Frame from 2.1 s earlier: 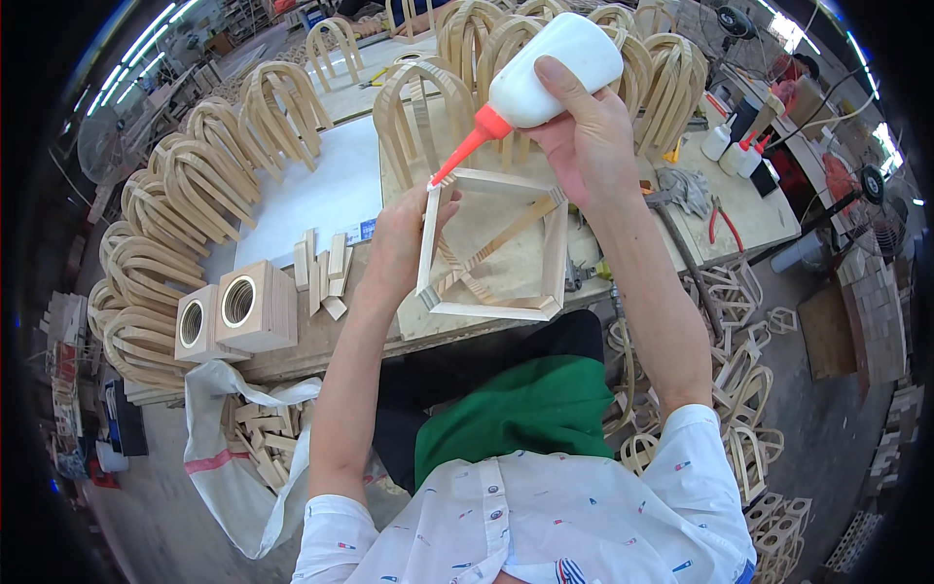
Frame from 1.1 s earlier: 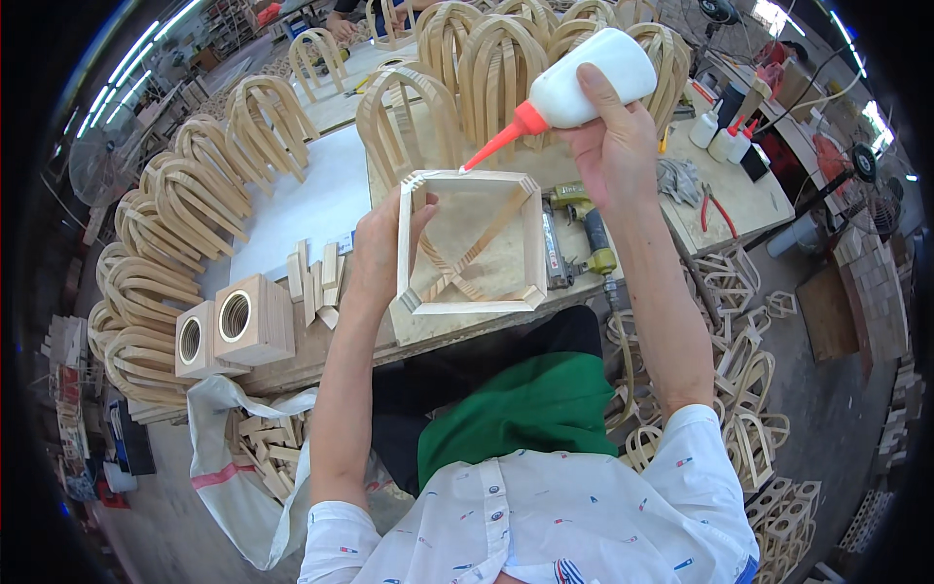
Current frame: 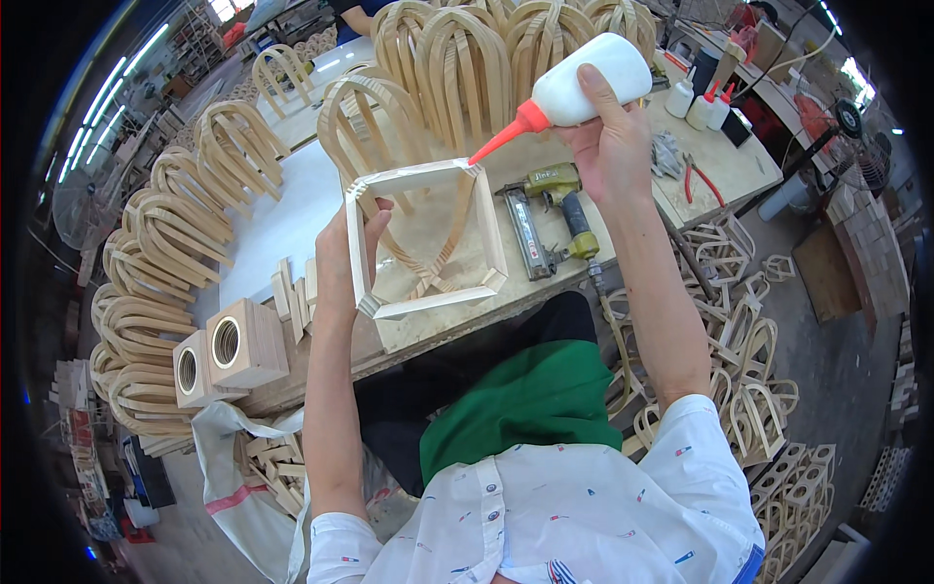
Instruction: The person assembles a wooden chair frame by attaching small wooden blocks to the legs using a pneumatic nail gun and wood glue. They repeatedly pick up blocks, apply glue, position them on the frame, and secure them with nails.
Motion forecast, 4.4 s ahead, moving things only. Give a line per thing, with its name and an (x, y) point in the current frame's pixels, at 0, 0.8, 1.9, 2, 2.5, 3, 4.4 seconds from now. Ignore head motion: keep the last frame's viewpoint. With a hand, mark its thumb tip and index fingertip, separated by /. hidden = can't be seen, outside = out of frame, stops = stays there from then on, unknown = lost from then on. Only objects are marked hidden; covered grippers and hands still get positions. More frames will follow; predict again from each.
white glue bottle with red nozzle: (578, 89) (603, 124) (613, 126) (610, 122) (615, 105) (490, 100) (532, 159)
arched wooden frame with square rim: (426, 242) (419, 235) (420, 237) (420, 235) (425, 232) (452, 232) (443, 222)
right hand: (587, 71)/(587, 59) (624, 107)/(600, 86) (632, 111)/(611, 88) (627, 107)/(607, 85) (635, 99)/(621, 67) (503, 86)/(490, 62) (556, 147)/(533, 120)

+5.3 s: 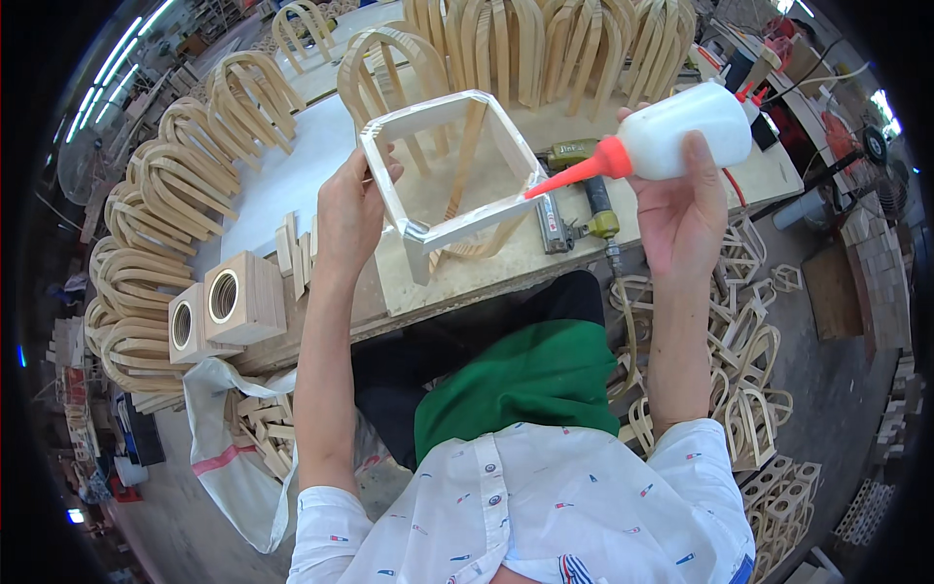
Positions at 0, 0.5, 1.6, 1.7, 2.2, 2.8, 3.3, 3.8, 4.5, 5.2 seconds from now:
white glue bottle with red nozzle: (668, 137) (667, 138) (654, 182) (649, 196) (658, 178) (664, 190) stops
arched wooden frame with square rim: (452, 182) (456, 181) (427, 186) (423, 184) (422, 178) (427, 175) (423, 170) (413, 176) (409, 191) (416, 183)
square wooden plate with round hole: (223, 295) (223, 295) (223, 295) (223, 295) (223, 295) (223, 295) (223, 294) (228, 169) (398, 120) (409, 118)
left hand: (397, 168)/(388, 153) (399, 167)/(390, 151) (377, 172)/(367, 153) (377, 172)/(366, 154) (377, 205)/(363, 190) (378, 245)/(354, 221) (250, 288)/(240, 282) (238, 224)/(239, 188) (376, 190)/(403, 155) (423, 177)/(426, 136)
right hand: (694, 134)/(672, 103) (686, 141)/(674, 97) (664, 168)/(650, 166) (648, 185)/(644, 187) (626, 193)/(637, 165) (479, 211)/(472, 192) (474, 190)/(469, 180) (464, 195)/(482, 192) (452, 198)/(469, 195) (439, 203)/(462, 200)

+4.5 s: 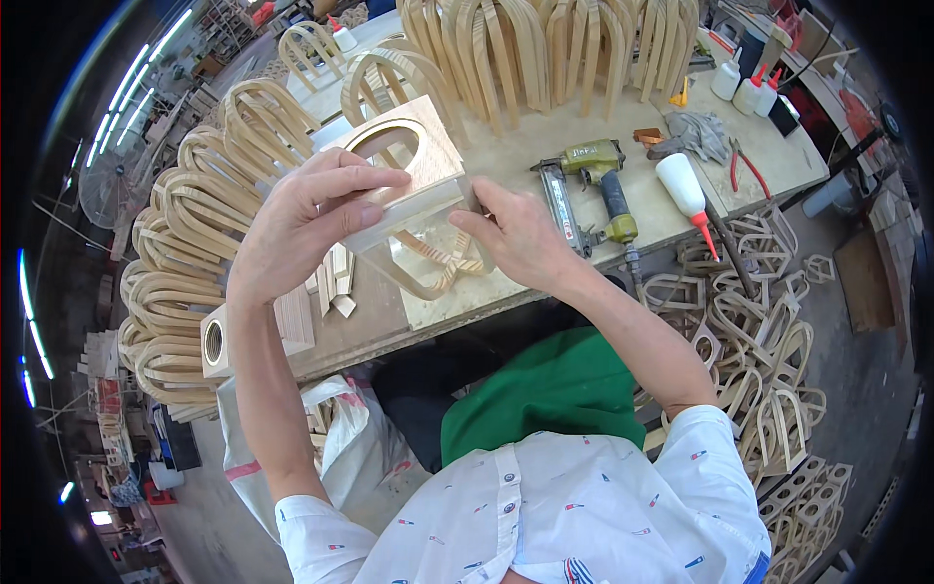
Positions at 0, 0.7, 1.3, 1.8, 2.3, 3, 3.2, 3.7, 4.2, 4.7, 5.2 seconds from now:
arched wooden frame with square rim: (416, 212) (419, 206) (421, 204) (419, 206) (427, 206) (440, 210) (443, 206) (436, 206) stops
square wooden plate with round hole: (387, 150) (398, 147) (403, 145) (397, 147) (403, 152) (404, 155) (415, 153) (411, 157) (409, 158) (405, 156) (398, 150)
left hand: (377, 217)/(401, 181) (422, 201)/(422, 160) (421, 205)/(428, 164) (420, 209)/(424, 170) (411, 215)/(417, 173) (401, 227)/(408, 185) (407, 228)/(416, 183) (408, 234)/(415, 190) (406, 236)/(416, 191) (415, 229)/(421, 184) (423, 207)/(430, 168)
right hand: (458, 217)/(476, 211) (446, 223)/(469, 217) (446, 228)/(470, 224) (445, 231)/(469, 226) (460, 235)/(470, 210) (556, 153)/(541, 157) (460, 180)/(431, 205) (453, 182)/(424, 204) (455, 182)/(430, 202) (459, 177)/(430, 196) (600, 186)/(619, 186)

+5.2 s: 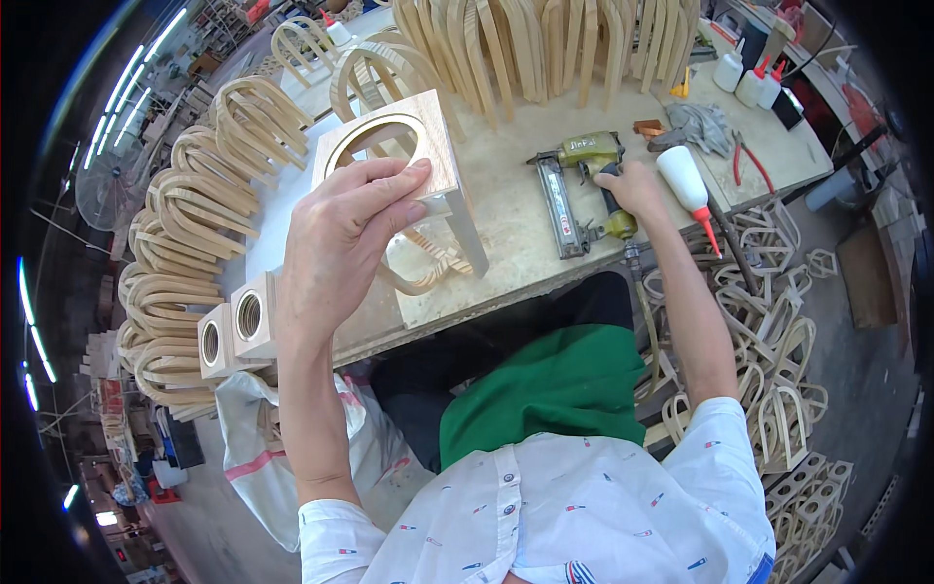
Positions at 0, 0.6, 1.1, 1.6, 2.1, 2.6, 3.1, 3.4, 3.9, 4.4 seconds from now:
arched wooden frame with square rim: (416, 204) (405, 219) (408, 224) (406, 222) (393, 229) (409, 219) (414, 224) stops
square wooden plate with round hole: (379, 149) (373, 158) (373, 159) (371, 160) (370, 168) (385, 155) (389, 161) stops
green pneumatic nail gun: (584, 184) (617, 114) (526, 162) (521, 162) (533, 135) (454, 130) (324, 199) (320, 205) (312, 214) (333, 201)
left hand: (409, 207)/(416, 166) (425, 196)/(426, 160) (422, 201)/(426, 167) (426, 201)/(420, 170) (364, 251)/(314, 192) (396, 235)/(343, 184) (402, 237)/(350, 187) (400, 239)/(347, 187) (402, 242)/(349, 189) (405, 242)/(338, 195)
right hand: (599, 178)/(618, 178) (617, 104)/(624, 106) (509, 106)/(572, 132) (511, 111)/(589, 138) (531, 114)/(555, 88) (481, 98)/(505, 82) (317, 188)/(372, 146) (311, 195)/(366, 147) (304, 192)/(388, 178) (336, 194)/(387, 153)

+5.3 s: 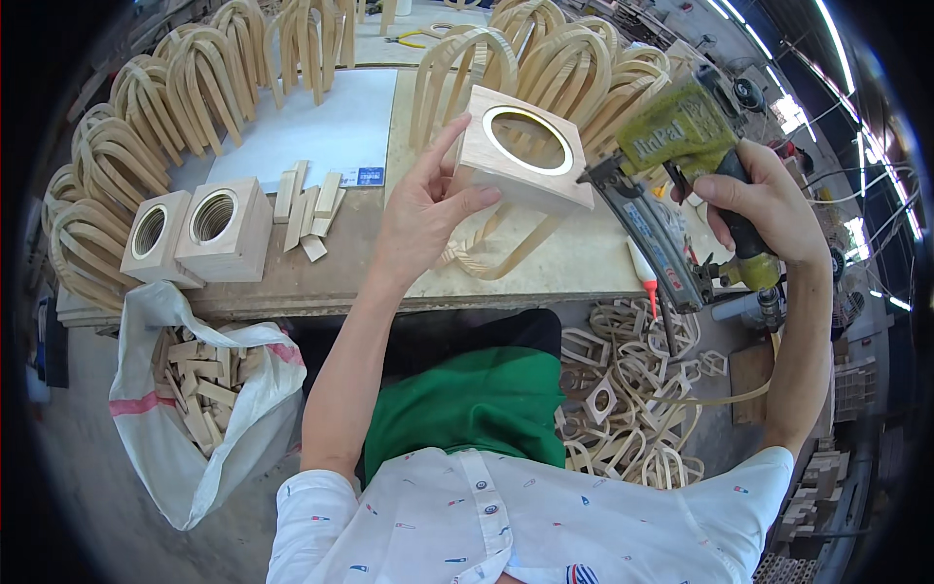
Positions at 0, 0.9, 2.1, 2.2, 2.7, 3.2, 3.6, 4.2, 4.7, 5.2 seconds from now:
arched wooden frame with square rim: (511, 197) (518, 205) (524, 210) (522, 211) (521, 216) (520, 210) (493, 195) (438, 226) (503, 249) (662, 401)
square wooden plate with round hole: (527, 142) (532, 147) (534, 156) (534, 156) (532, 160) (531, 156) (507, 121) (440, 145) (518, 161) (724, 368)
green pneumatic nail gun: (679, 182) (612, 152) (660, 159) (648, 156) (622, 154) (667, 151) (648, 210) (546, 198) (550, 211) (550, 211)
left hand: (501, 194)/(463, 120) (507, 209)/(474, 131) (508, 212)/(468, 138) (508, 213)/(470, 139) (509, 217)/(471, 140) (507, 213)/(463, 138) (501, 158)/(450, 117) (419, 189)/(402, 148) (505, 196)/(471, 147) (687, 367)/(704, 325)
right hand: (700, 183)/(689, 173) (629, 142)/(621, 130) (688, 168)/(676, 157) (677, 164)/(663, 148) (642, 156)/(631, 136) (697, 155)/(686, 146) (653, 218)/(651, 212) (534, 213)/(537, 195) (553, 267)/(525, 260) (618, 455)/(622, 440)

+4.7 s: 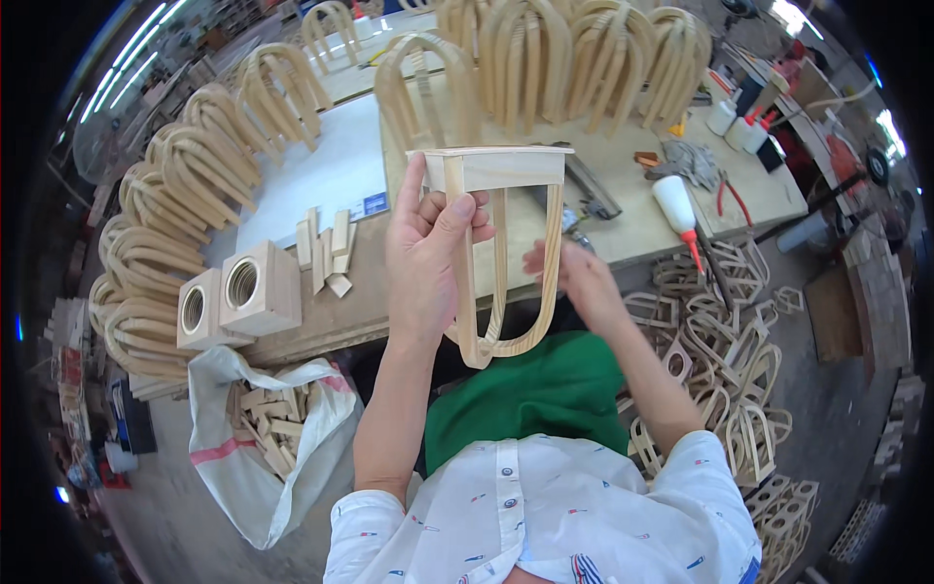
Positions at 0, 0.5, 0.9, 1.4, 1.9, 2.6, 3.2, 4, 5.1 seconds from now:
arched wooden frame with square rim: (496, 245) (718, 364) (700, 424) (678, 435) (710, 409) hidden hidden hidden hidden
square wooden plate with round hole: (492, 150) (783, 314) (738, 408) (714, 423) (719, 385) hidden hidden hidden hidden
bunch of small wooden blocks: hidden hidden hidden hidden hidden (342, 238) (336, 232) (404, 212) (422, 281)
left hand: (461, 199)/(426, 159) (724, 329)/(737, 275) (570, 363)/(576, 359) (552, 340)/(552, 340) (508, 365)/(515, 360) (423, 379)/(429, 364) (343, 250)/(331, 238) (406, 234)/(387, 226) (406, 277)/(406, 265)
right hand: (564, 246)/(537, 245) (674, 433)/(679, 415) (692, 440)/(686, 439) (675, 443)/(668, 442) (684, 433)/(679, 433) (535, 323)/(531, 315) (481, 258)/(478, 253) (462, 246)/(456, 243) (430, 275)/(429, 268)

